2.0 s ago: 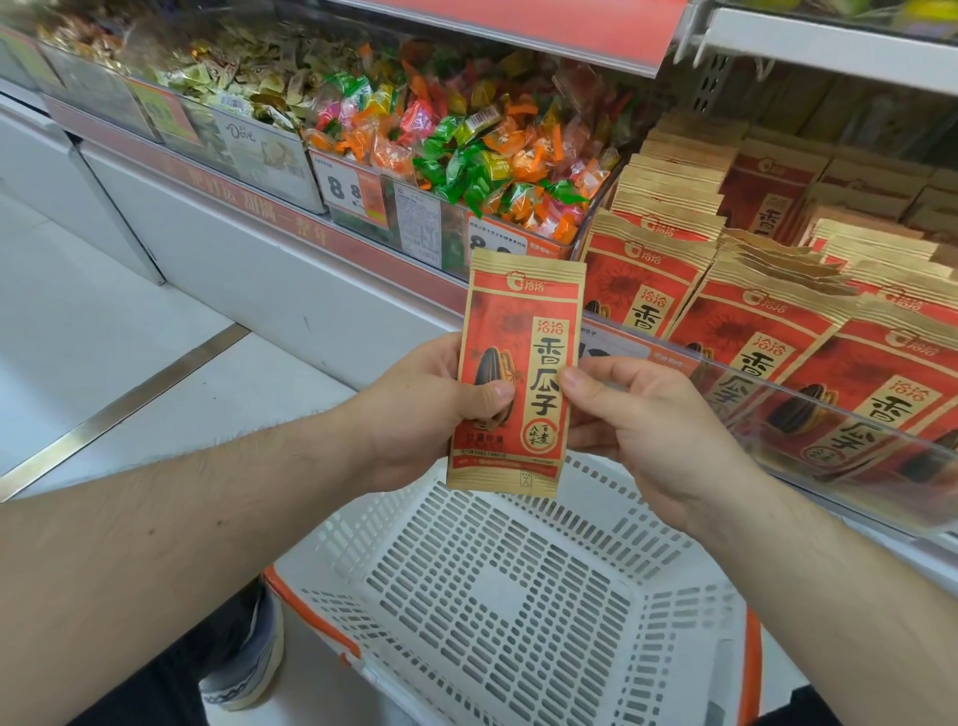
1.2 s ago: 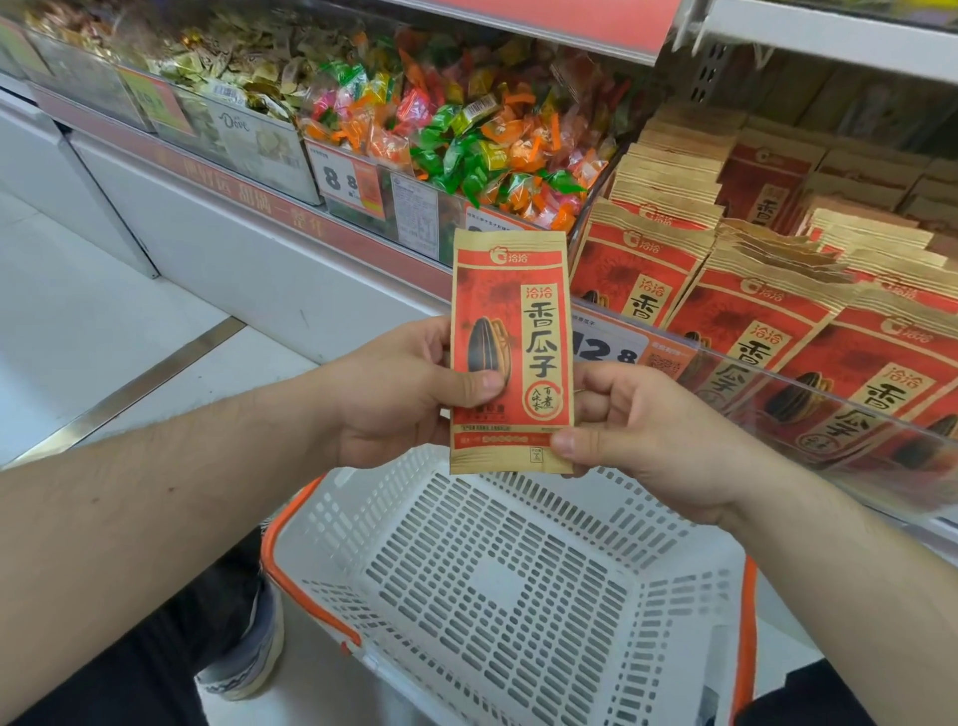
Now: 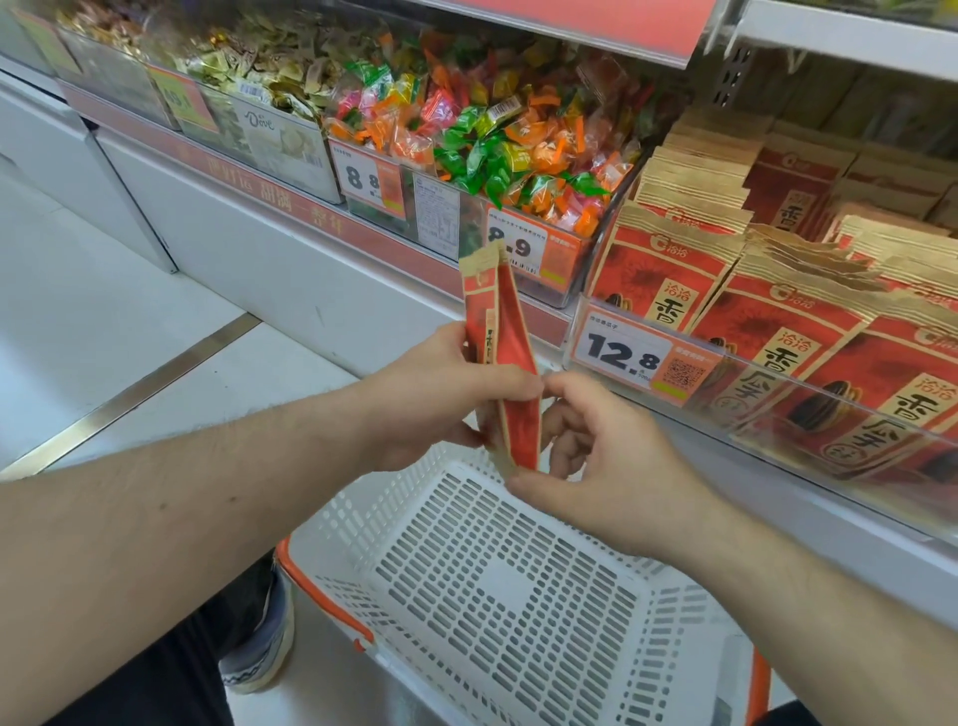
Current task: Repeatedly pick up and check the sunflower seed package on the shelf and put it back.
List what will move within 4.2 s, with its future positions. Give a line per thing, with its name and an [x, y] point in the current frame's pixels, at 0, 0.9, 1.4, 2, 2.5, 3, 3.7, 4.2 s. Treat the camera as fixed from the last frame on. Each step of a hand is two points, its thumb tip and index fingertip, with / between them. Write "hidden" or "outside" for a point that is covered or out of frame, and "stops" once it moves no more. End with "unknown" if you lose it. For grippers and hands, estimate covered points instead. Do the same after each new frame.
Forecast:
red and tan sunflower seed packet: [501, 359] [542, 444] [519, 388] [512, 378] [552, 360] [551, 417] [554, 401] [552, 413]
left hand: [556, 390]/[526, 356] [566, 458]/[581, 437] [537, 388]/[545, 387] [538, 396]/[558, 385] [537, 359]/[571, 351] [533, 371]/[555, 364] [520, 406]/[557, 376] [528, 411]/[548, 391]
right hand: [504, 471]/[513, 408] [569, 380]/[559, 417] [528, 448]/[555, 496] [544, 412]/[553, 455] [538, 430]/[542, 385] [586, 378]/[577, 404] [585, 397]/[566, 383] [604, 367]/[590, 398]

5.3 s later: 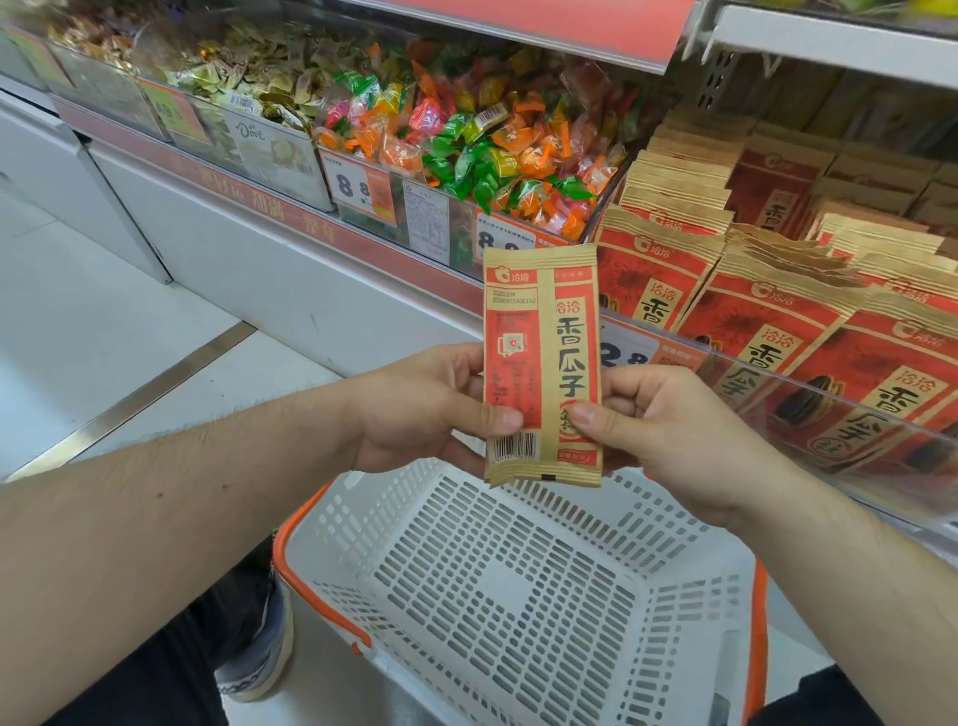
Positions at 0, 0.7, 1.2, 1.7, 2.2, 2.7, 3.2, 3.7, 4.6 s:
red and tan sunflower seed packet: [543, 367] [539, 365] [527, 361] [523, 417] [535, 454] [528, 427] [507, 392] [489, 389] [577, 348]
left hand: [520, 426]/[548, 392] [487, 450]/[543, 376] [505, 400]/[503, 348] [539, 457]/[543, 373] [550, 431]/[573, 454] [533, 403]/[550, 416] [499, 372]/[524, 369] [472, 381]/[522, 370] [509, 430]/[524, 406]
right hand: [569, 416]/[549, 410] [583, 459]/[540, 399] [548, 449]/[535, 395] [546, 386]/[538, 409] [545, 395]/[554, 432] [545, 395]/[552, 437] [531, 462]/[551, 505] [521, 439]/[547, 455] [561, 412]/[563, 377]

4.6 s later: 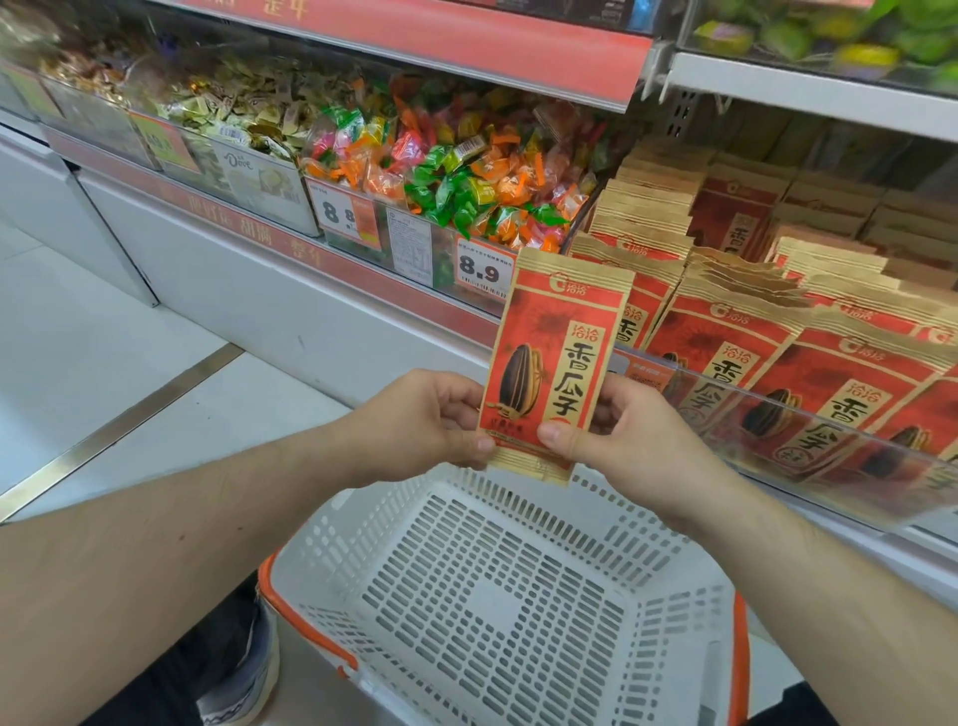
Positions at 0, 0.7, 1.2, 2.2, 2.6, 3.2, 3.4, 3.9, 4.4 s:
red and tan sunflower seed packet: [551, 367] [690, 385] [909, 236] [802, 179] [799, 189] [731, 222] [729, 226] [732, 190] [767, 186]
left hand: [488, 447]/[503, 424] [563, 397]/[598, 381] [716, 174]/[695, 158] [753, 257]/[713, 267] [748, 261]/[704, 275] [747, 266]/[697, 281] [745, 269]/[696, 278] [759, 230]/[703, 255] [700, 113]/[759, 117]
right hand: [537, 428]/[539, 395] [701, 399]/[715, 398] outside/[922, 241] [824, 177]/[810, 209] [850, 182]/[819, 197] [772, 193]/[763, 187] [776, 194]/[760, 190] [727, 222]/[719, 217] [749, 187]/[766, 199]

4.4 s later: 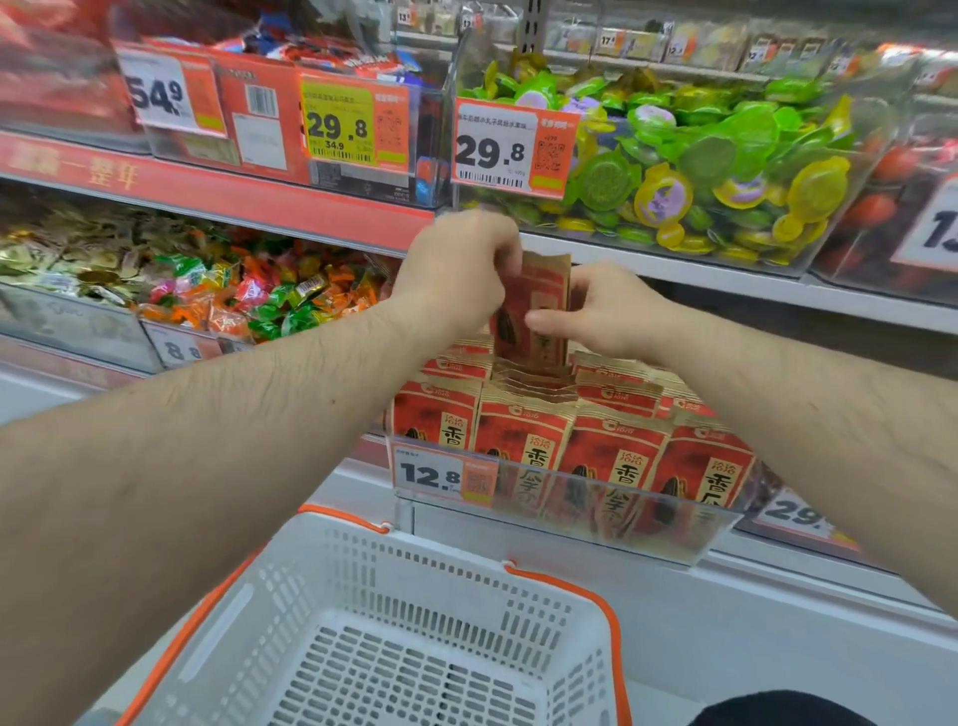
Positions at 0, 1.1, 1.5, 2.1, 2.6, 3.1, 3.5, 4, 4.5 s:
red and tan sunflower seed packet: [531, 314] [382, 541] [372, 535] [377, 529] [384, 507] [374, 479] [362, 468] [360, 462] [360, 552]
left hand: [472, 268]/[511, 270] [345, 464]/[379, 470] [338, 497]/[361, 514] [348, 504]/[370, 497] [362, 514]/[380, 506] [358, 529]/[378, 501] [349, 570]/[373, 483] [358, 537]/[351, 465] [395, 600]/[392, 507]
right hand: [520, 316]/[537, 321] [406, 444]/[402, 492] [410, 475]/[385, 495] [413, 470]/[394, 497] [413, 490]/[397, 514] [403, 516]/[394, 528] [404, 556]/[387, 524] [401, 556]/[387, 512] [371, 509]/[381, 525]

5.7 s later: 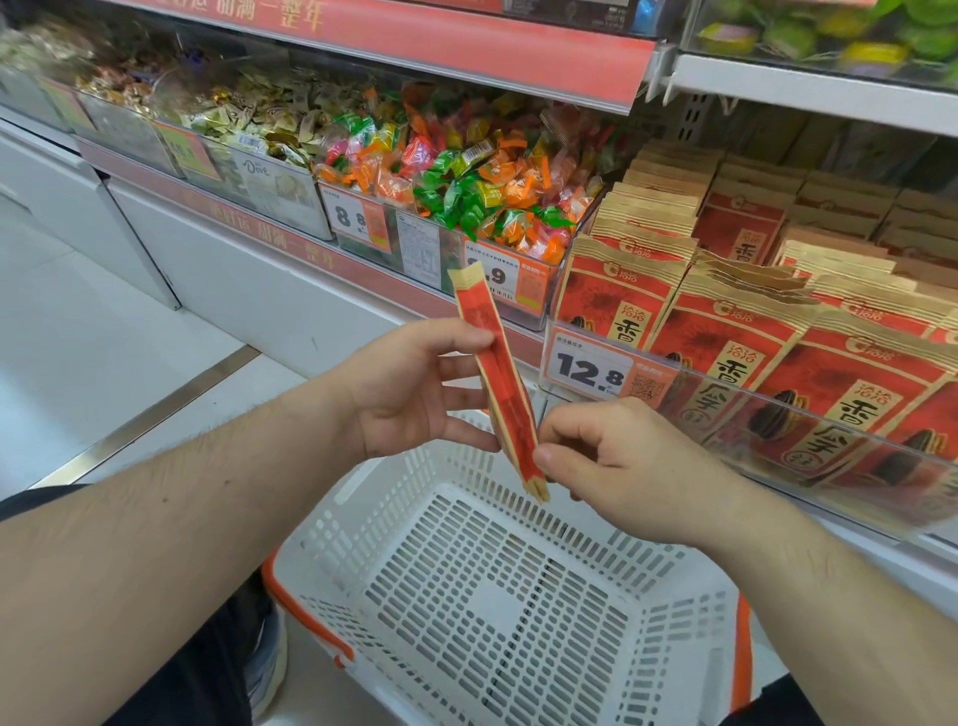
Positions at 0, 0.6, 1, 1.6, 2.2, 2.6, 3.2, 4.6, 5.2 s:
red and tan sunflower seed packet: [500, 382] [504, 381] [505, 395] [523, 416] [532, 412] [540, 409] [556, 392] [511, 401] [537, 466]
left hand: [506, 353]/[507, 355] [492, 350]/[507, 352] [500, 370]/[532, 367] [504, 346]/[527, 360] [503, 407]/[527, 394] [506, 415]/[529, 393] [529, 417]/[543, 391] [542, 425]/[526, 388] [540, 441]/[566, 421]
right hand: [530, 441]/[558, 479] [542, 437]/[551, 476] [544, 411]/[540, 396] [556, 385]/[545, 395] [562, 397]/[558, 425] [582, 379]/[571, 406] [590, 385]/[564, 403] [503, 492]/[522, 463] [549, 414]/[562, 450]

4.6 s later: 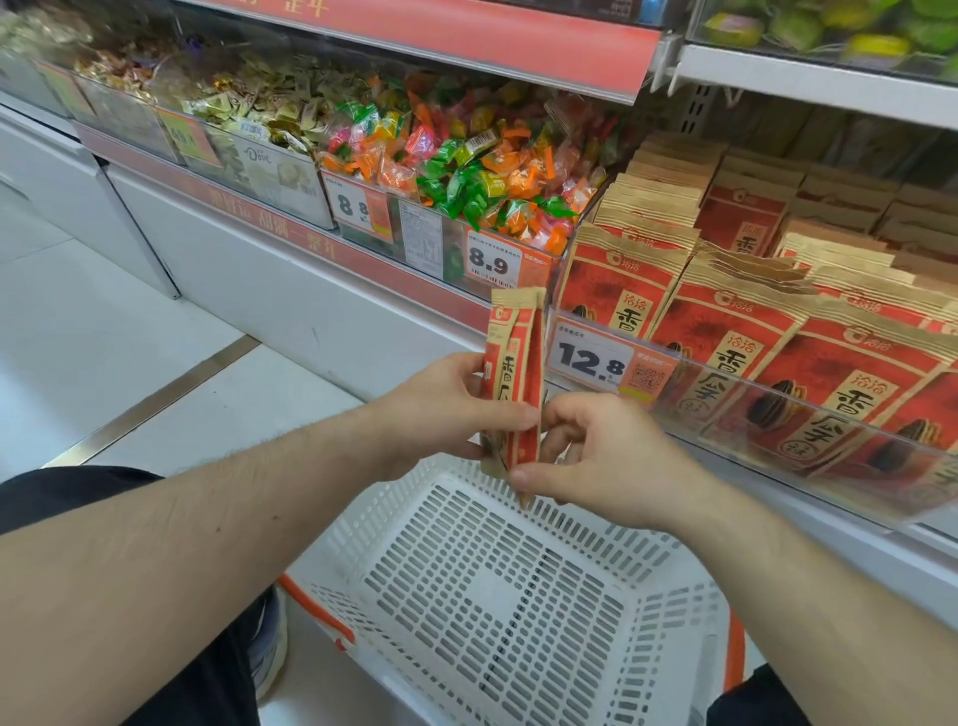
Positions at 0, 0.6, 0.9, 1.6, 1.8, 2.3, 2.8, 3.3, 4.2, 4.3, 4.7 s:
red and tan sunflower seed packet: [513, 389] [538, 452] [542, 457] [521, 393] [520, 392] [518, 406] [543, 368] [577, 400] outside [902, 117] [808, 159]
left hand: [544, 413]/[528, 377] [542, 427]/[567, 408] [543, 421]/[573, 422] [514, 359]/[526, 374] [515, 356]/[530, 371] [498, 385]/[543, 375] [518, 347]/[541, 346] [554, 357]/[583, 365] [742, 249]/[732, 232] [772, 265]/[741, 249] [822, 274]/[722, 290]
right hand: [505, 477]/[523, 450] [551, 402]/[563, 437] [552, 403]/[558, 439] [540, 451]/[555, 489] [541, 453]/[555, 488] [542, 426]/[543, 384] [546, 399]/[540, 382] [603, 387]/[598, 387] outside outside/[928, 149] [853, 143]/[834, 191]

